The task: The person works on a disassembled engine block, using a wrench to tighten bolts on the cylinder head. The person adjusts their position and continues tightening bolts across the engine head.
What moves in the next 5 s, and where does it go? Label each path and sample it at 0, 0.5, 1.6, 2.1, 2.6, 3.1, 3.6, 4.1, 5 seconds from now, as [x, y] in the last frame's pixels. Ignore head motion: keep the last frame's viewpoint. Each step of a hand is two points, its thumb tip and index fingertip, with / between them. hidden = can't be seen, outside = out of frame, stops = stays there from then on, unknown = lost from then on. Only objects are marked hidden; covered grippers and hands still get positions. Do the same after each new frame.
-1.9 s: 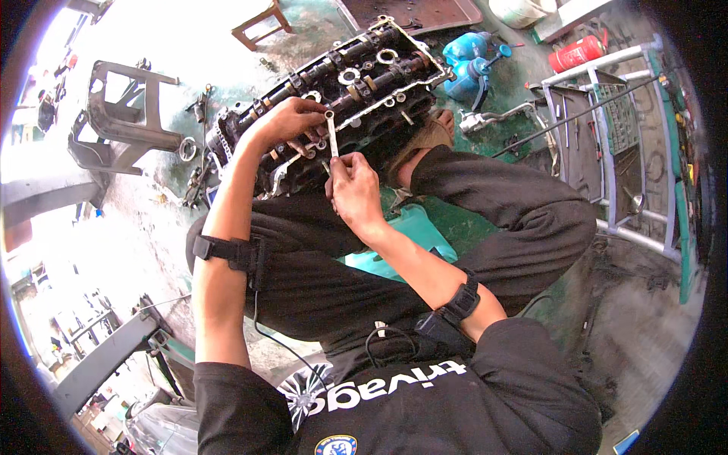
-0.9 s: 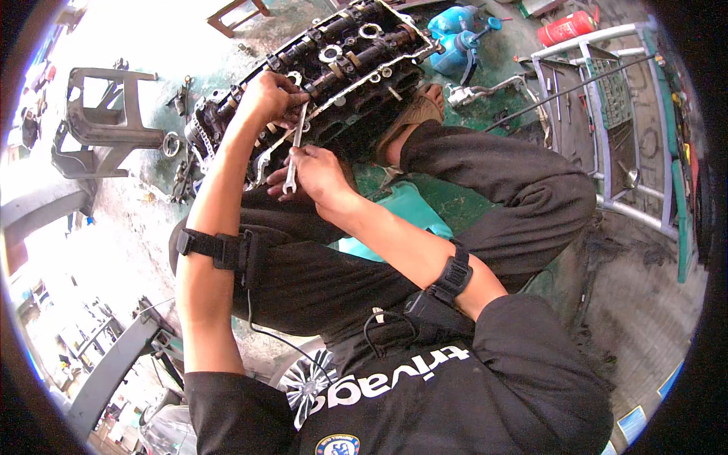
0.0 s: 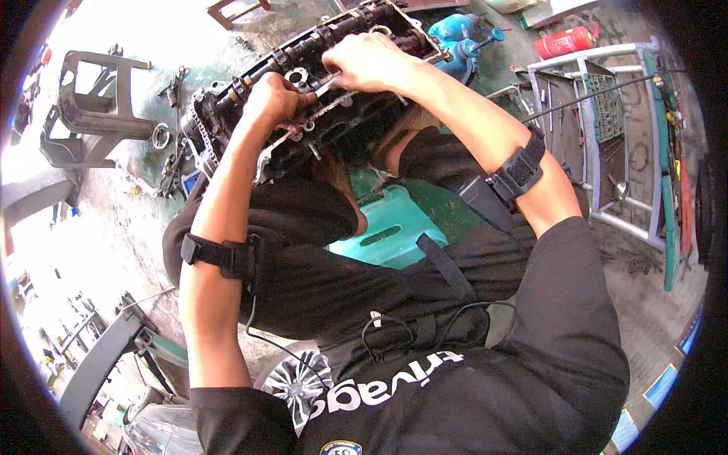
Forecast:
silver combination wrench: [334, 81] [335, 71] [320, 140] [332, 140] [344, 72] [304, 68] [293, 81] [278, 99] [315, 135]
left hand: [316, 98]/[297, 105] [312, 97]/[304, 108] [311, 92]/[299, 104] [313, 96]/[301, 104] [320, 92]/[305, 99] [332, 90]/[307, 91] [329, 85]/[316, 95] [319, 91]/[324, 99] [355, 224]/[356, 217]
right hand: [335, 77]/[337, 66] [344, 64]/[332, 61] [313, 128]/[315, 133] [319, 122]/[322, 132] [353, 67]/[357, 54] [277, 63]/[266, 60] [275, 75]/[262, 76] [249, 99]/[236, 117] [331, 172]/[319, 165]

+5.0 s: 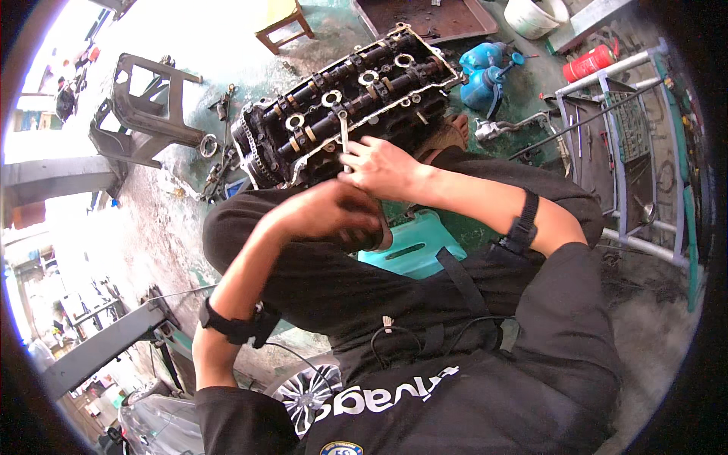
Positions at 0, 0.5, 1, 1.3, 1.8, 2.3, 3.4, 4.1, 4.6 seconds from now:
silver combination wrench: [346, 148] [381, 123] [353, 84] [282, 112] [362, 136] [375, 97] [367, 144] [374, 89] hidden
left hand: [372, 222]/[376, 219] [323, 135]/[344, 117] [345, 128]/[342, 137] [325, 123]/[316, 126] [326, 117]/[342, 103] [331, 129]/[347, 121] [329, 122]/[335, 121] [339, 125]/[336, 128] [339, 132]/[339, 139]
right hand: [359, 181]/[349, 174] [402, 133]/[404, 126] [353, 62]/[357, 49] [296, 112]/[291, 108] [370, 165]/[367, 158] [387, 88]/[401, 77] [389, 164]/[370, 160] [397, 60]/[396, 57] [320, 124]/[318, 121]

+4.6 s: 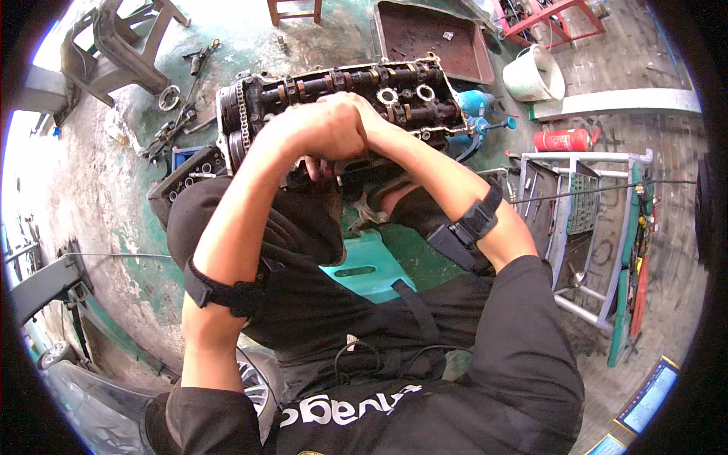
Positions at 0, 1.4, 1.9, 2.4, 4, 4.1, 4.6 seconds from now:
silver combination wrench: hidden hidden [381, 148] [343, 88] [321, 185] [344, 177] [389, 132]
left hand: [352, 146]/[345, 151] [353, 141]/[356, 139] [347, 129]/[342, 130] [347, 137]/[340, 138] [364, 165]/[359, 165] [349, 128]/[343, 123] [348, 125]/[344, 125]
right hand: [319, 124]/[315, 118] [330, 129]/[329, 122] [401, 167]/[385, 156] [349, 105]/[357, 98] [342, 139]/[334, 125] [347, 152]/[344, 124] [404, 139]/[406, 133]

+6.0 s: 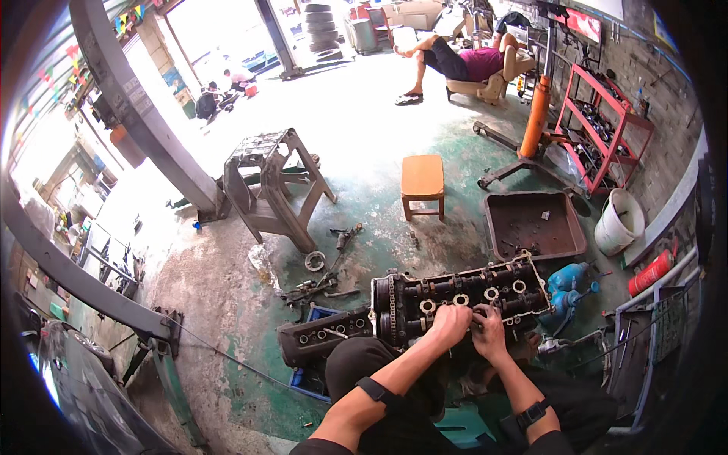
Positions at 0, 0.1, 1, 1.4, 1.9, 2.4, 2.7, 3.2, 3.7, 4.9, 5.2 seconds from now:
silver combination wrench: [479, 318] [477, 317] [478, 290] [459, 289] [436, 306] [477, 341] [493, 319] [440, 297] [445, 328] [452, 294] [456, 336]
left hand: [462, 323]/[461, 321] [467, 321]/[466, 317] [466, 312]/[464, 312] [461, 311]/[459, 304] [464, 314]/[451, 308] [476, 318]/[461, 316] [471, 310]/[466, 311] [465, 316]/[461, 315] [464, 321]/[460, 323] [472, 328]/[468, 326] [466, 314]/[461, 312]
right hand: [472, 325]/[470, 316] [475, 324]/[475, 315] [498, 303]/[502, 302] [469, 315]/[467, 306] [472, 322]/[470, 313] [469, 351]/[469, 347] [509, 327]/[514, 313] [462, 310]/[456, 297] [466, 317]/[461, 307] [461, 297]/[464, 284] [464, 329]/[460, 321]

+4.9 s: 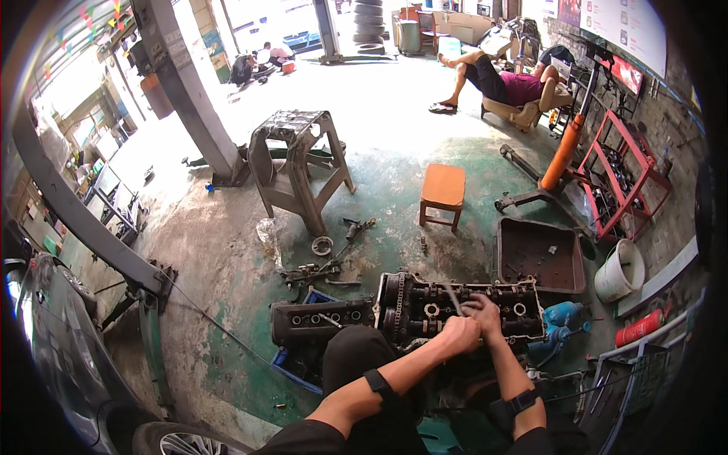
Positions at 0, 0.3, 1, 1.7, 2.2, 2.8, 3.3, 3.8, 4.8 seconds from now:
silver combination wrench: [456, 304] [452, 345] [492, 332] [457, 359] [480, 351] [487, 346] [487, 305] [470, 360] [450, 307]
left hand: [469, 340]/[465, 337] [467, 325]/[462, 322] [473, 330]/[470, 330] [467, 322]/[461, 321] [465, 327]/[457, 327] [463, 323]/[460, 324] [466, 326]/[465, 325] [467, 332]/[465, 328] [462, 339]/[458, 338]
right hand: [463, 308]/[468, 297] [462, 339]/[460, 330] [497, 342]/[498, 337] [464, 343]/[461, 335] [483, 349]/[484, 346] [505, 349]/[500, 359] [484, 311]/[481, 310] [471, 345]/[468, 336] [461, 324]/[462, 316]

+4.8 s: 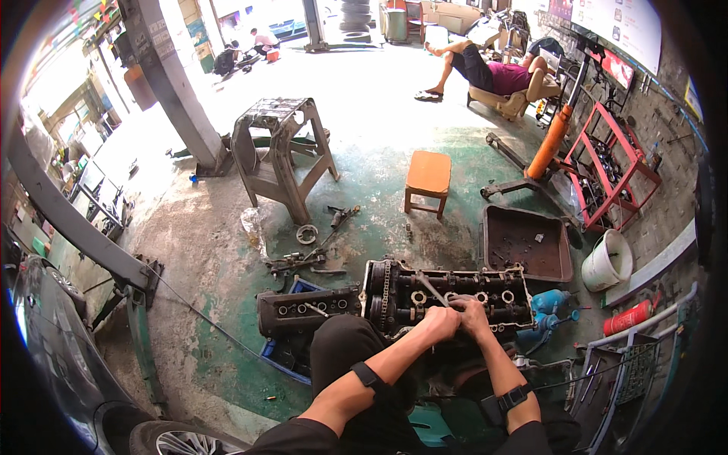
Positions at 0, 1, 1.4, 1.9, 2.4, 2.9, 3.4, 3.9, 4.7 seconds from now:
silver combination wrench: [437, 295] [478, 299] [459, 317] [478, 308] [429, 294] [430, 293] [423, 312] [481, 300] [427, 294]
left hand: [451, 327]/[446, 326] [458, 315]/[456, 314] stops
right hand: [449, 311]/[450, 304] [474, 313]/[474, 308] [460, 322]/[451, 310] [484, 326]/[476, 317] [456, 317]/[453, 303] [455, 325]/[457, 306] [456, 324]/[456, 307] [477, 323]/[473, 317] [462, 323]/[462, 311]

